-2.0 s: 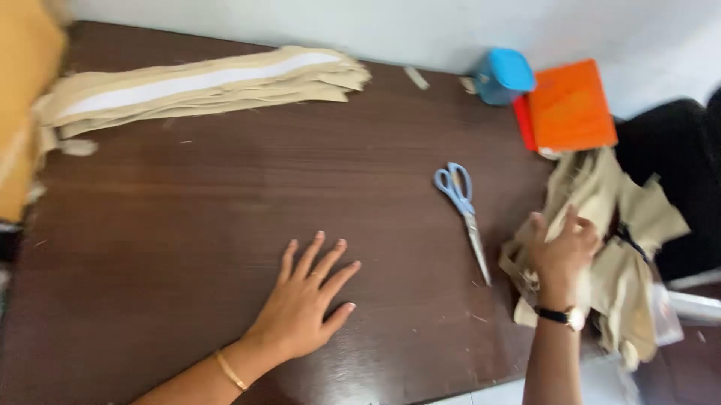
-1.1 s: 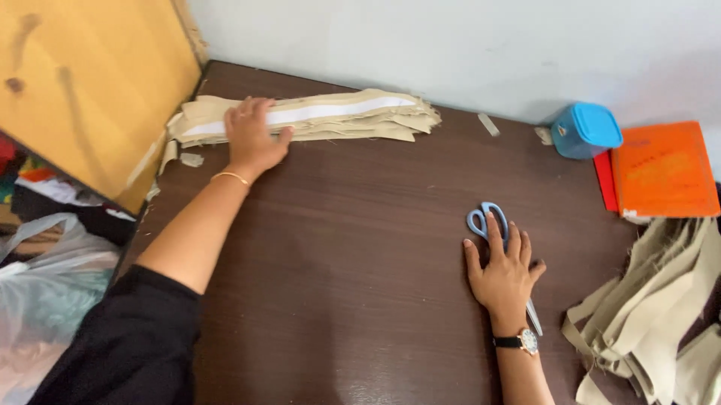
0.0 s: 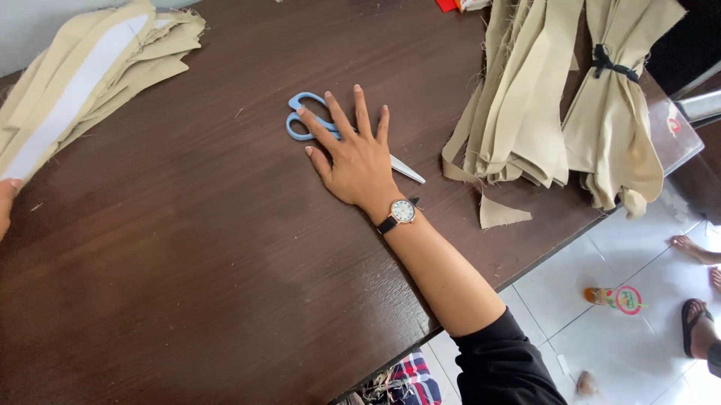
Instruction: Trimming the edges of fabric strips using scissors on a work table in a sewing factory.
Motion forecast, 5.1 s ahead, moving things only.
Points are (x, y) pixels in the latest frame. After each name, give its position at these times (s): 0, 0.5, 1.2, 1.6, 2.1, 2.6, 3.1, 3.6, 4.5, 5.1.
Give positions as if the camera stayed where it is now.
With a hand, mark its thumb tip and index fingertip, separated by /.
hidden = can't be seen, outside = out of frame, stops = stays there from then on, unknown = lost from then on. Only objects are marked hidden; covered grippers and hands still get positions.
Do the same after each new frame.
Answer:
blue-handled scissors: (351, 142) (349, 144) (205, 206) (11, 324) (135, 244) (159, 216) (46, 285) outside outside outside
beige fabric strip with white band: (69, 132) (72, 167) outside outside outside outside outside outside outside outside
right hand: (308, 148)/(300, 112) (306, 150)/(283, 126) (300, 192)/(265, 183) (221, 212)/(247, 222) (273, 219)/(294, 191) (302, 186)/(317, 168) (260, 216)/(265, 193) (286, 375)/(291, 348) outside outside

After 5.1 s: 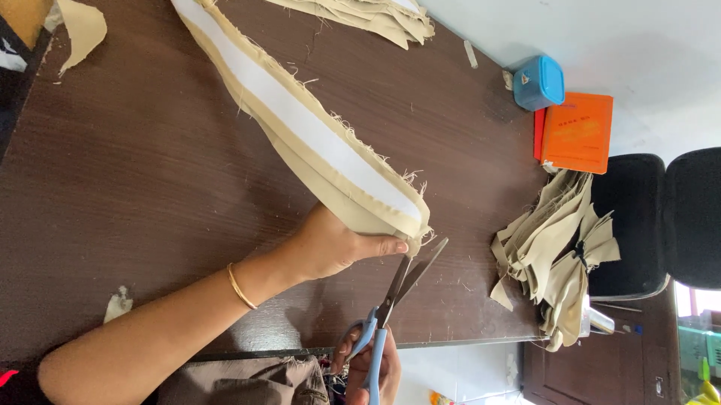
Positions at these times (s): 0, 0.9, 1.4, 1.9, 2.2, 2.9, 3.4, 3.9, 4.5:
left hand: (405, 247)/(410, 216) (405, 241)/(412, 184) (407, 243)/(413, 184) (406, 244)/(413, 186) (409, 244)/(412, 212) (397, 210)/(385, 231) (399, 219)/(396, 226) (399, 225)/(394, 236) (401, 229)/(400, 235)
right hand: (364, 389)/(352, 337) (340, 370)/(353, 339) (342, 372)/(353, 340) (338, 352)/(353, 339) (335, 347)/(349, 344) (328, 345)/(346, 352) (349, 374)/(355, 352) (358, 362)/(358, 339) (365, 369)/(363, 337)

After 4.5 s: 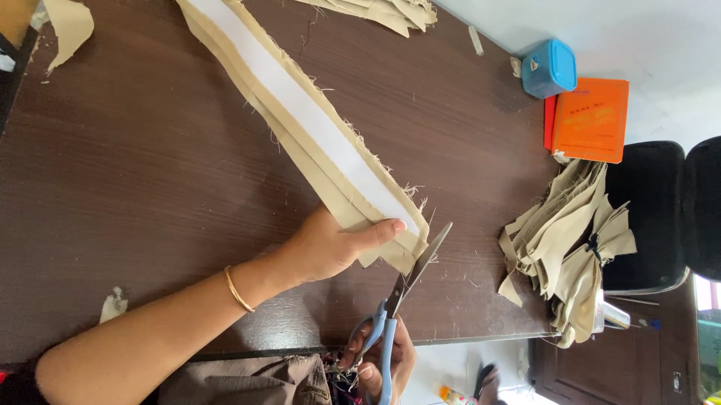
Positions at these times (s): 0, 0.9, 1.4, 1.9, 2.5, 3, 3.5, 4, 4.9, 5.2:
blue-handled scissors: (394, 301) (389, 304) (382, 307) (379, 309) (384, 315) (386, 307) (383, 309) (384, 315) (386, 320) (389, 324)
beige fabric strip with white band: (293, 101) (293, 100) (297, 98) (306, 94) (316, 99) (317, 99) (320, 100) (327, 102) (338, 111) (339, 110)
left hand: (400, 226)/(400, 231) (400, 223)/(418, 203) (394, 220)/(414, 201) (395, 225)/(414, 202) (393, 231)/(416, 206) (396, 233)/(417, 207) (393, 230)/(415, 206) (388, 232)/(412, 206) (381, 235)/(407, 211) (381, 236)/(406, 211)
right hand: (365, 370)/(364, 336) (347, 342)/(358, 344) (342, 343)/(354, 350) (338, 347)/(350, 353) (350, 370)/(355, 355) (350, 353)/(359, 347) (345, 350)/(358, 354) (349, 354)/(361, 364) (354, 364)/(374, 368) (362, 381)/(373, 365)

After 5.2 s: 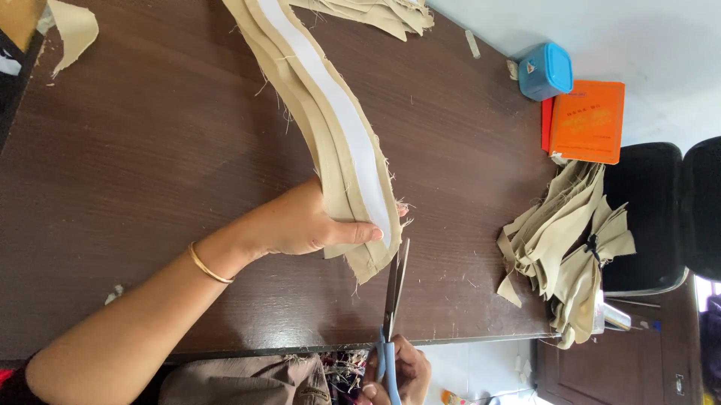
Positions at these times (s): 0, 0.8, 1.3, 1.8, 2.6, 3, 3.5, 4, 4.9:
beige fabric strip with white band: (336, 113) (324, 111) (326, 111) (331, 115) (338, 119) (340, 119) (342, 122) (358, 137) (357, 136)
left hand: (378, 236)/(403, 212) (395, 234)/(414, 206) (393, 235)/(414, 206) (388, 236)/(413, 207) (385, 242)/(409, 212) (384, 241)/(409, 217) (381, 245)/(412, 182) (379, 273)/(418, 221) (376, 271)/(416, 218)
right hand: (360, 382)/(372, 366) (343, 370)/(352, 352) (342, 357)/(355, 358) (346, 356)/(359, 367) (356, 380)/(367, 370) (355, 366)/(372, 366) (358, 375)/(371, 372) (356, 377)/(370, 364) (355, 378)/(374, 364)

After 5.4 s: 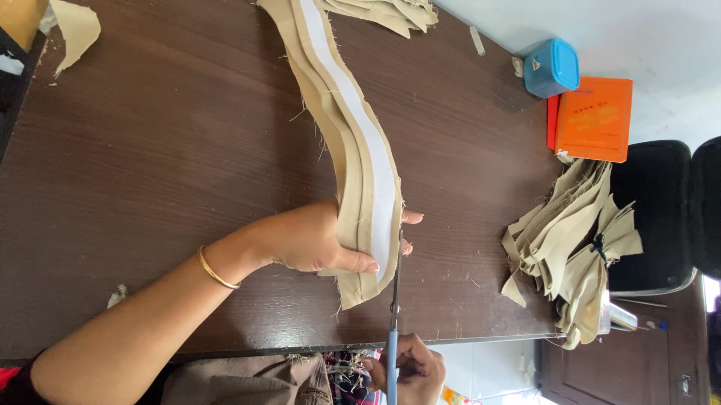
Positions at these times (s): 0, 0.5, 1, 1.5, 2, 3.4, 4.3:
blue-handled scissors: (394, 315) (435, 304) (450, 282) (405, 312) (382, 317) (386, 321) (394, 321)
beige fabric strip with white band: (360, 135) (359, 148) (360, 161) (360, 179) (365, 183) (380, 198) (388, 207)
left hand: (375, 270)/(416, 218) (383, 282)/(415, 219) (402, 253)/(419, 222) (378, 178)/(393, 159) (382, 185)/(397, 171) (396, 208)/(415, 182) (406, 223)/(421, 189)
right hand: (357, 355)/(383, 364) (389, 355)/(393, 339) (381, 301)/(399, 307) (368, 383)/(384, 317) (341, 400)/(368, 368) (348, 382)/(370, 366) (357, 381)/(375, 368)

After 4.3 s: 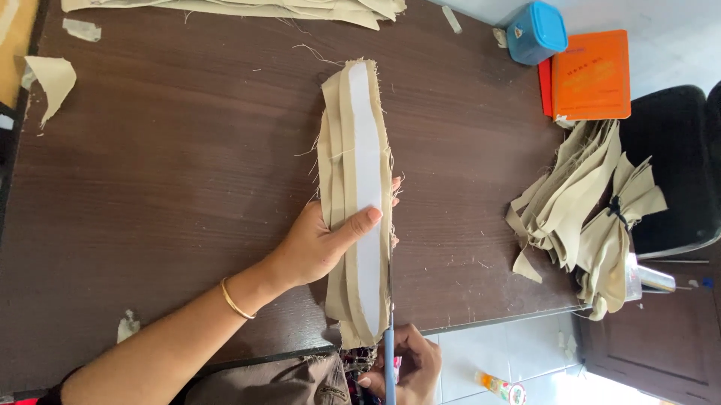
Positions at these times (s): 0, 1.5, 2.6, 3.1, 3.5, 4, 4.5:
blue-handled scissors: (391, 312) (391, 308) (384, 313) (387, 310) (387, 307) (377, 301) (375, 301)
beige fabric strip with white band: (360, 200) (369, 209) (368, 211) (378, 213) (381, 218) (367, 222) (368, 193)
left hand: (376, 213)/(394, 177) (386, 228)/(405, 196) (382, 223)/(403, 199) (387, 236)/(415, 199) (391, 239)/(420, 211) (360, 206)/(341, 225) (370, 208)/(400, 189)
right hand: (358, 374)/(379, 360) (355, 357)/(386, 349) (348, 356)/(380, 347) (349, 372)/(373, 354) (347, 356)/(374, 347) (341, 332)/(367, 349) (333, 356)/(368, 348)

